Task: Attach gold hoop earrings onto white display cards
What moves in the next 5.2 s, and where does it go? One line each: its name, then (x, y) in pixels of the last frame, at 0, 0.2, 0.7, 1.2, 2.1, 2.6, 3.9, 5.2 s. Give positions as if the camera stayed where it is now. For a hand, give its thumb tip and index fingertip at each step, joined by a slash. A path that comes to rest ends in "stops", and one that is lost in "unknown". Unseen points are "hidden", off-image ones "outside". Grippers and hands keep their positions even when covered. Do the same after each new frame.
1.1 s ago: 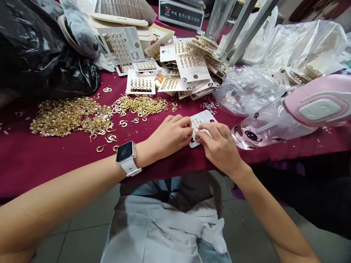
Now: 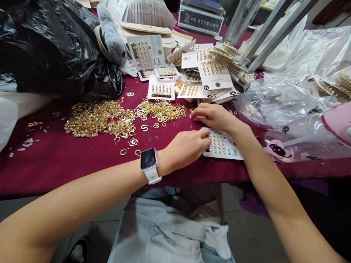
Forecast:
right hand: (195, 118)/(192, 120) (193, 118)/(192, 121) (222, 141)/(218, 145) (217, 144)/(213, 146) (217, 145)/(213, 148) (217, 144)/(214, 146) (215, 143)/(212, 147) (217, 141)/(215, 149)

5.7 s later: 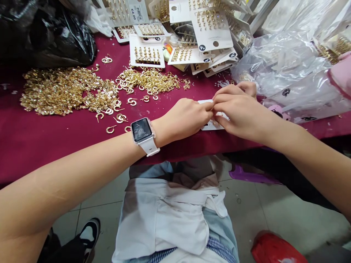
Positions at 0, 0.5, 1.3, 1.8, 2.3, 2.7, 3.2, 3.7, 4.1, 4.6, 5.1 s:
white earring display card: (216, 116) (217, 116) (217, 115) (222, 114) (222, 116) (222, 115) (220, 116) (221, 119) (223, 114) (225, 112) (226, 110)
left hand: (206, 117)/(202, 119) (205, 117)/(201, 119) (204, 118)/(201, 119) (209, 120)/(203, 118) (210, 125)/(203, 121) (216, 126)/(206, 122) (214, 127)/(206, 122) (212, 125)/(206, 121) stops
right hand: (213, 112)/(210, 122) (214, 113)/(215, 123) (212, 113)/(211, 119) (273, 183)/(261, 211) (304, 238)/(266, 230) (200, 87)/(192, 88) (192, 86)/(186, 85) (191, 89)/(185, 91) (232, 104)/(231, 99) (239, 122)/(233, 123) (227, 120)/(221, 118)

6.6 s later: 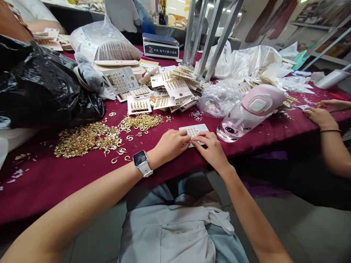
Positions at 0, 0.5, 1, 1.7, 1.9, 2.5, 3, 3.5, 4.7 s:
left hand: (190, 142)/(187, 144) (189, 142)/(187, 144) (188, 141)/(185, 143) (186, 142)/(185, 144) (185, 142)/(185, 145) (184, 142)/(186, 145) (186, 142)/(186, 145) (186, 141)/(187, 145) (187, 136)/(187, 133)

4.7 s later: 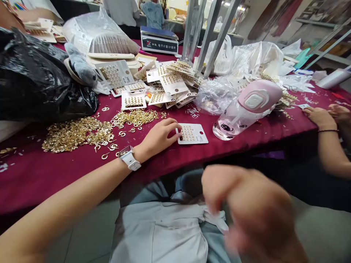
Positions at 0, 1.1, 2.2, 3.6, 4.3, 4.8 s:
white earring display card: (192, 134) (192, 133) (188, 133) (187, 133) stops
left hand: (180, 133)/(181, 130) (181, 130)/(180, 129) (178, 133)/(176, 134) stops

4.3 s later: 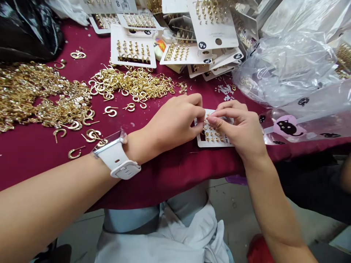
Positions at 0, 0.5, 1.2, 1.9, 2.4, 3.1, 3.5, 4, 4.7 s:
right hand: (205, 118)/(206, 119) (203, 121)/(205, 120) (206, 121)/(206, 121) (209, 122)/(209, 125) (209, 123)/(207, 127) (212, 121)/(209, 126) (212, 119)/(209, 126) (212, 121)/(209, 126) (215, 121)/(212, 124)

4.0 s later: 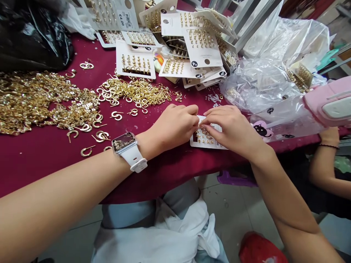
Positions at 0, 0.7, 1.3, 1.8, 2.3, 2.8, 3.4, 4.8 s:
right hand: (204, 125)/(201, 129) (206, 124)/(204, 127) (205, 125)/(203, 128) (204, 124)/(202, 128) (204, 124)/(201, 127) (204, 124)/(201, 127) (204, 125)/(200, 128) (229, 137)/(218, 133)

